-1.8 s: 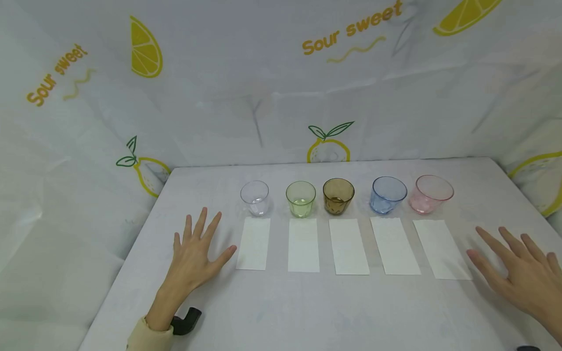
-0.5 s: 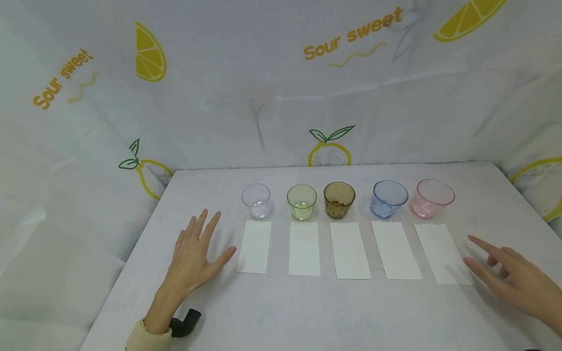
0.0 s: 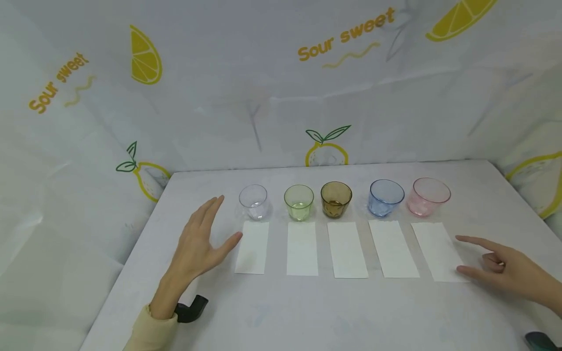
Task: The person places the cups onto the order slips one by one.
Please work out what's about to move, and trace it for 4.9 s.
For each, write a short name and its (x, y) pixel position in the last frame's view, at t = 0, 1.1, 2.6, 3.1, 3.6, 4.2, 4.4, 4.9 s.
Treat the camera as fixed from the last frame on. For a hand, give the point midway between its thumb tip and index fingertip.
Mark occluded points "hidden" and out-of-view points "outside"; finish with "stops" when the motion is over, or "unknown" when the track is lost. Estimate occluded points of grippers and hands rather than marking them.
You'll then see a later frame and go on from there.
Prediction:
pink glass cup: (428, 197) (428, 197) (428, 197) (435, 191) (439, 182) (442, 182) (443, 185) (446, 196)
left hand: (236, 217) (341, 174) (439, 197) (443, 190) (451, 180) (456, 179) (456, 183) (458, 194)
right hand: (466, 256) (460, 255) (458, 256) (456, 255) (457, 252) (457, 249) stops

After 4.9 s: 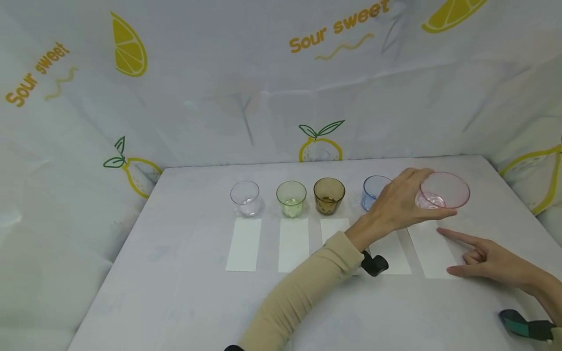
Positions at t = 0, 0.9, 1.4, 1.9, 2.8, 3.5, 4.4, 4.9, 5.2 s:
pink glass cup: (441, 194) (439, 213) (443, 224) (445, 232) stops
left hand: (453, 192) (450, 212) (455, 225) (458, 232) stops
right hand: (452, 245) (456, 247) (451, 250) (462, 261) (456, 253) (453, 251) (457, 254) (456, 253) (453, 249)

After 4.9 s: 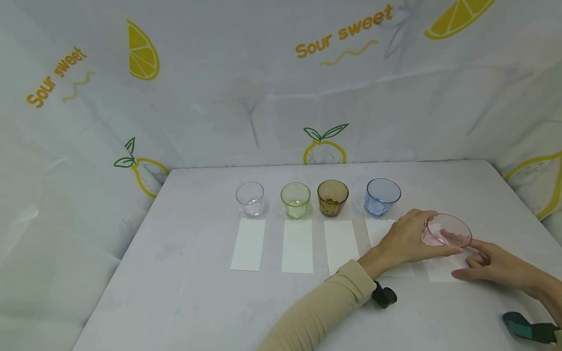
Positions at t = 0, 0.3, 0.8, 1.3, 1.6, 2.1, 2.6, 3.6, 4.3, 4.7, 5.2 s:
left hand: (457, 234) (458, 234) (459, 235) (458, 232) (457, 233) (457, 232) (458, 232) (439, 201) (417, 187) (412, 184) (404, 186)
right hand: (459, 256) (456, 252) (461, 258) (456, 250) (459, 255) (461, 258) (462, 256) (476, 238) (438, 244) (422, 249) (406, 257)

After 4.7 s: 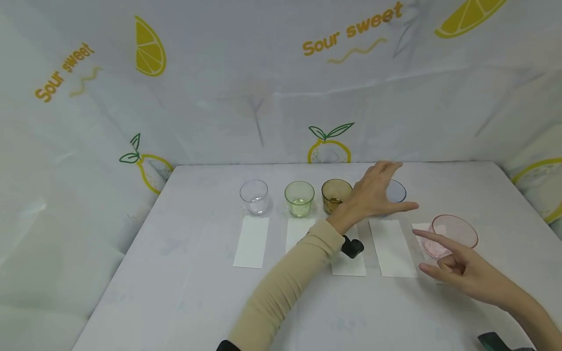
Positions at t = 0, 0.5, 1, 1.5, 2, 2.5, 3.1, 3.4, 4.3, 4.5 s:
blue glass cup: (390, 196) (390, 196) (390, 196) (389, 197) (390, 195) (402, 190) (408, 201) (408, 204) (400, 227) (400, 229)
left hand: (418, 184) (410, 186) (404, 191) (403, 193) (403, 190) (417, 188) (424, 199) (425, 204) (415, 224) (415, 228)
right hand: (428, 251) (411, 258) (410, 258) (411, 256) (410, 257) (409, 257) (409, 256) (409, 256) (412, 257) (414, 258)

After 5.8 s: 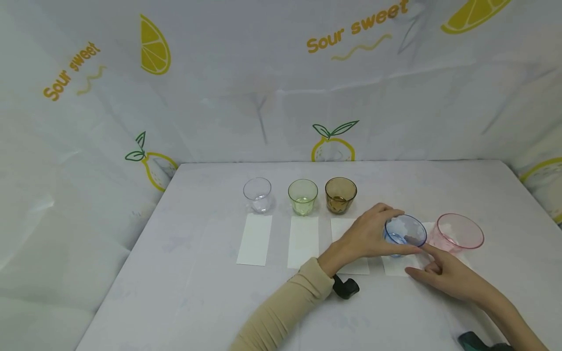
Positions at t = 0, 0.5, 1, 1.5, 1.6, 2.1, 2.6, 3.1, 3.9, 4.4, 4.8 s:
left hand: (418, 234) (418, 233) (418, 232) (417, 229) (416, 226) (385, 201) (355, 184) (356, 183) (358, 188) stops
right hand: (415, 255) (415, 255) (415, 256) (424, 262) (427, 264) (443, 262) (421, 251) (390, 251) (368, 256) stops

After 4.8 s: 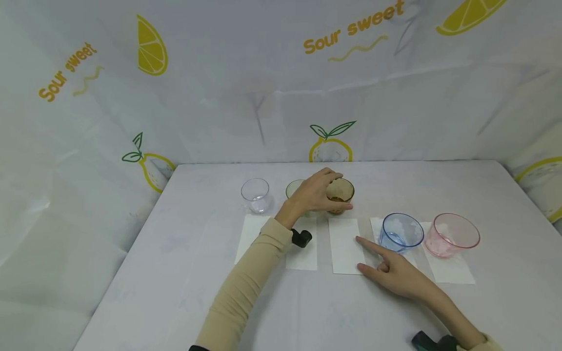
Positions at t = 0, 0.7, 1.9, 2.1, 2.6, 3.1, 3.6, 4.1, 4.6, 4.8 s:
amber glass cup: (338, 196) (339, 195) (350, 196) (351, 198) (352, 212) (350, 224) (348, 230) stops
left hand: (354, 192) (352, 192) (365, 194) (366, 197) (367, 209) (365, 223) (363, 229) stops

